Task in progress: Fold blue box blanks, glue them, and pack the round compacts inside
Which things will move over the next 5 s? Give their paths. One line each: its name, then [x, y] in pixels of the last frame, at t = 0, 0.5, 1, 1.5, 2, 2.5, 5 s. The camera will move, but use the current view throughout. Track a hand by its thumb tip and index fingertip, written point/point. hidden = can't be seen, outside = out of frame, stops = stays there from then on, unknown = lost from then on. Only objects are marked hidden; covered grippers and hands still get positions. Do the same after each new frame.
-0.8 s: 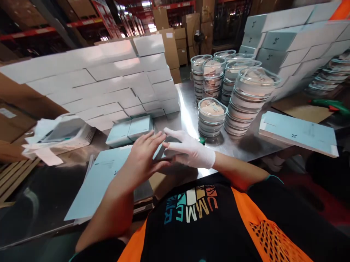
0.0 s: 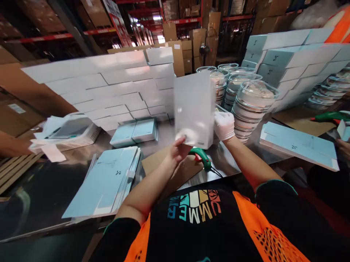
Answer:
light blue carton: [194, 111] [208, 119] [171, 137] [162, 150] [180, 157] [170, 162] [166, 159]
round clear lidded container: [219, 111] [229, 116] [205, 117] [181, 136] [176, 152] hidden hidden
left hand: [185, 136]/[190, 132] [193, 138]/[199, 130] [163, 158]/[152, 146] [165, 170]/[154, 160] [174, 177]/[164, 160] [169, 175]/[161, 162] [158, 163]/[155, 155]
right hand: [213, 118]/[211, 121] [228, 110]/[223, 110] [215, 111]/[214, 114] [187, 126]/[186, 129] unknown

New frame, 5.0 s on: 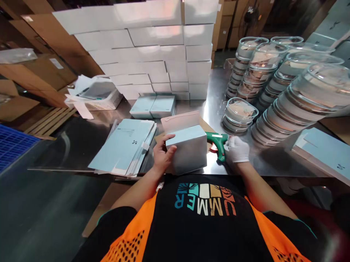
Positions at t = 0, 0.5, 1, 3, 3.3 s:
light blue carton: [186, 144] [189, 148] [184, 148] [175, 100] [175, 100]
light blue carton: [122, 146] [122, 146] [122, 146] hidden [120, 136]
left hand: [176, 146]/[174, 136] [180, 149]/[174, 136] [184, 161]/[186, 152] unknown

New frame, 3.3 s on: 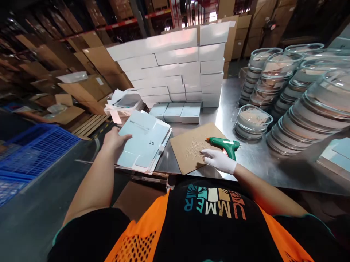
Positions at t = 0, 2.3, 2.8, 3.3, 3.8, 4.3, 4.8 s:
green hot glue gun: [225, 145] [226, 144] [222, 143] [238, 129] [218, 152] stops
light blue carton: [141, 139] [190, 140] [197, 148] [198, 145] [197, 145] [197, 142] [201, 146]
left hand: [130, 135]/[122, 134] [177, 139]/[172, 129] [193, 141]/[185, 130] [192, 142]/[184, 132] [183, 137]/[182, 129] [192, 146]/[190, 132] [200, 158]/[199, 141]
right hand: [201, 161]/[197, 154] [224, 155]/[228, 142] [218, 151]/[219, 151] [224, 138]/[230, 144] [227, 127]/[223, 129] [211, 148]/[211, 137] [199, 154]/[197, 127]

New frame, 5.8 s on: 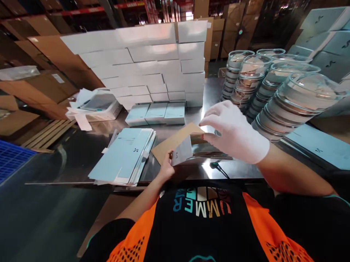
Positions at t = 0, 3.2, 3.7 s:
light blue carton: [189, 149] [174, 157] [175, 155]
left hand: [184, 166]/[173, 151] [168, 158]/[161, 145] [171, 164]/[174, 149]
right hand: [202, 127]/[204, 127] [183, 159]/[185, 143] [186, 156]/[182, 153]

